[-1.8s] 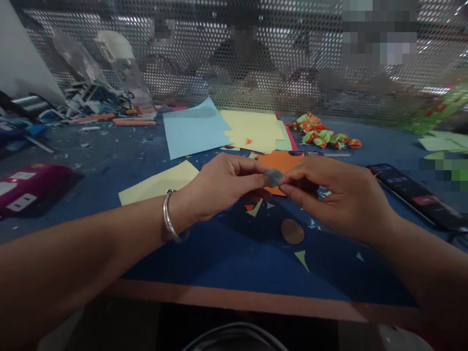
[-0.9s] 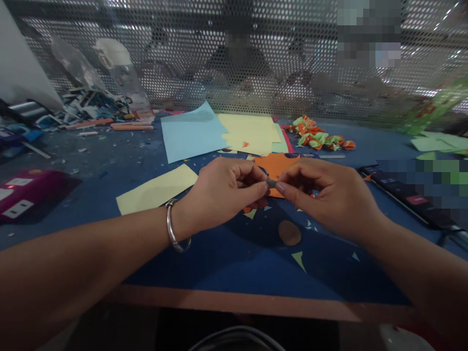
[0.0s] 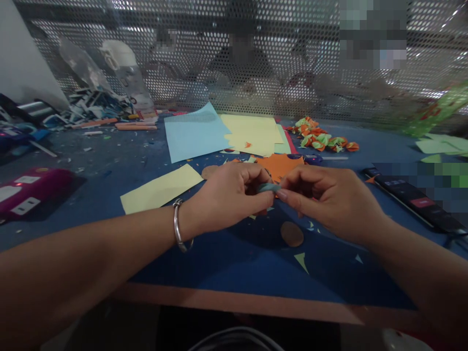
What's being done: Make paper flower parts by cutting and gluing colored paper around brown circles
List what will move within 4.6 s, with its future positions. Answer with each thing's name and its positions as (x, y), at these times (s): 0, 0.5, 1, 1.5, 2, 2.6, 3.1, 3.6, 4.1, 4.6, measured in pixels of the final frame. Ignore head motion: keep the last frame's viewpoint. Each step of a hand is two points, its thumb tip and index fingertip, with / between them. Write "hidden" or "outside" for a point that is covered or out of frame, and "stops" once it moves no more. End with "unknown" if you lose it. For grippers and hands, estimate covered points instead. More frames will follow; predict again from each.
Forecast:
small light blue paper circle: (270, 187) (271, 193) (273, 196) (273, 182) (282, 172) (274, 187) (263, 171) (273, 180) (273, 180) (277, 177)
left hand: (271, 199)/(269, 197) (257, 199)/(257, 198) (266, 200)/(273, 187) (270, 187)/(269, 170) (270, 182)/(264, 167) (277, 195)/(273, 183) (269, 177)/(262, 179) (276, 181)/(275, 187) (277, 179)/(274, 185) (287, 181)/(279, 185)
right hand: (278, 193)/(282, 200) (278, 197)/(286, 205) (281, 205)/(286, 208) (278, 185)/(283, 191) (291, 175)/(299, 186) (280, 190)/(284, 199) (281, 190)/(277, 184) (283, 189)/(280, 188) (280, 188)/(279, 191) (282, 184)/(283, 189)

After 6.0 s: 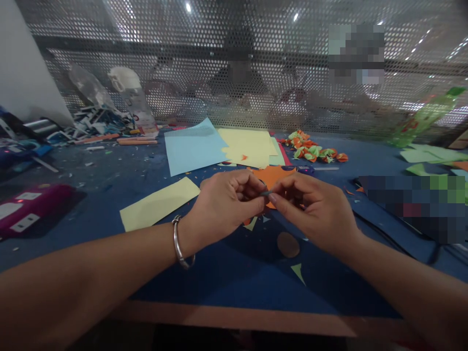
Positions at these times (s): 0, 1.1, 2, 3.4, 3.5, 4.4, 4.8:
small orange paper circle: hidden hidden (238, 203) (266, 192) (266, 191) (266, 187) (264, 188)
left hand: (271, 204)/(266, 199) (281, 206)/(273, 188) (249, 210)/(247, 201) (266, 195)/(267, 192) (264, 195)/(267, 190) (264, 192)/(263, 184) (263, 191)/(261, 185)
right hand: (272, 198)/(272, 199) (272, 194)/(277, 204) (276, 189)/(283, 198) (276, 199)/(275, 205) (275, 199)/(274, 204) (274, 200)/(272, 198) (274, 201)/(271, 199)

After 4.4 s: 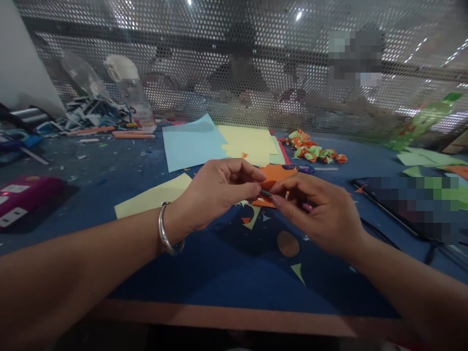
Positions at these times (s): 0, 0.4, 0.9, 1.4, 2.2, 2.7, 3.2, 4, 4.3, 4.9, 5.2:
small orange paper circle: (268, 185) (266, 186) (267, 183) (269, 185) (267, 186) (258, 189) (262, 188) (271, 189) (263, 178) (262, 181) (265, 182)
left hand: (266, 190)/(265, 182) (265, 189)/(263, 183) (264, 182)/(261, 179) (271, 183)/(263, 178) (274, 194)/(258, 182) (260, 195)/(251, 183) (263, 193)/(251, 183) (258, 197)/(265, 195) (254, 187)/(260, 183) (255, 187)/(259, 183) (256, 188)/(261, 186)
right hand: (276, 199)/(273, 197) (275, 200)/(272, 198) (267, 203)/(270, 198) (270, 192)/(279, 201) (271, 195)/(277, 201) (286, 181)/(289, 189) (272, 193)/(269, 196) (270, 197)/(272, 192) (285, 185)/(287, 184) (311, 178)/(315, 177) (308, 183)/(315, 180)

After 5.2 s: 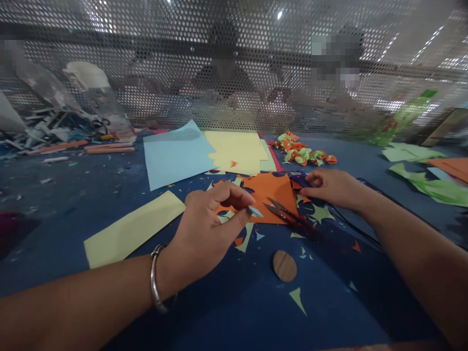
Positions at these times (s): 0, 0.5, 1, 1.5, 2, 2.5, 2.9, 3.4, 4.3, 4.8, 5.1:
small light blue paper circle: (255, 211) (245, 201) (241, 190) (240, 189) (238, 185) (240, 187) (240, 187) (240, 187) (239, 188) (238, 186) (235, 185)
small orange paper circle: (254, 202) (246, 191) (241, 178) (239, 177) (237, 172) (238, 175) stops
dark blue hot glue gun: (300, 179) (309, 150) (307, 156) (314, 157) (317, 167) (305, 177) (305, 179) (304, 179) (305, 180) (304, 178) (310, 167)
left hand: (246, 210)/(251, 208) (241, 201)/(240, 198) (238, 190)/(234, 184) (237, 190)/(233, 183) (235, 186)/(229, 177) (237, 187)/(229, 172) (235, 188)/(230, 176) (237, 187)/(232, 180) (239, 187)/(233, 183) (238, 185)/(230, 182) (235, 185)/(228, 183)
right hand: (300, 191)/(307, 187) (306, 168)/(318, 171) (304, 181)/(317, 188) (306, 185)/(305, 192) (294, 190)/(300, 206) (288, 198)/(287, 206) (287, 202)/(283, 206) (287, 201)/(280, 200) (287, 200)/(281, 198) (287, 197)/(282, 201) (291, 189)/(311, 210)

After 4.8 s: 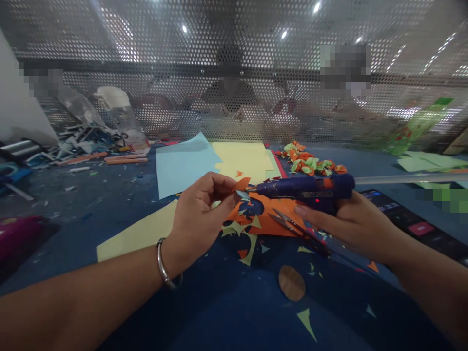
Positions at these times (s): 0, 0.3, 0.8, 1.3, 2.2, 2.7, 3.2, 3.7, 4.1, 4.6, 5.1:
small light blue paper circle: (243, 195) (240, 194) (248, 208) (253, 210) (263, 227) hidden hidden hidden hidden hidden hidden
small orange paper circle: (242, 184) (245, 187) (249, 197) (253, 201) (265, 223) stops
dark blue hot glue gun: (309, 188) (314, 177) (305, 184) (290, 195) stops
left hand: (243, 195)/(235, 192) (241, 194)/(233, 192) (251, 207)/(239, 202) (254, 215)/(243, 207) (268, 234)/(261, 224) (264, 228)/(258, 227) (266, 228)/(259, 224) (262, 209)/(257, 224) (264, 211)/(260, 225) (269, 216)/(261, 218) (266, 216)/(259, 221)
right hand: (293, 207)/(289, 212) (297, 199)/(319, 221) (292, 194)/(304, 207) (287, 206)/(289, 196) (274, 225)/(273, 230) (274, 226)/(274, 234) (273, 224)/(276, 234) (278, 225)/(275, 228) (274, 232)/(271, 228) (272, 233)/(273, 229) (274, 229)/(271, 228)

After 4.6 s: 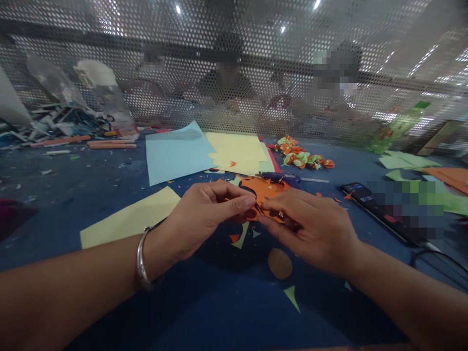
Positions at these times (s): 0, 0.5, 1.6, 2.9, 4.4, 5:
small orange paper circle: (259, 207) (258, 206) (258, 207) (261, 207) (260, 207) (262, 216)
left hand: (262, 199)/(254, 202) (259, 199)/(252, 206) (258, 202)/(253, 206) (262, 209)/(258, 208) (261, 209)/(252, 211) (269, 221)/(261, 222)
right hand: (264, 216)/(265, 213) (266, 213)/(263, 212) (268, 213)/(265, 214) (269, 211)/(267, 215) (272, 212)/(267, 216) (270, 226)/(263, 230)

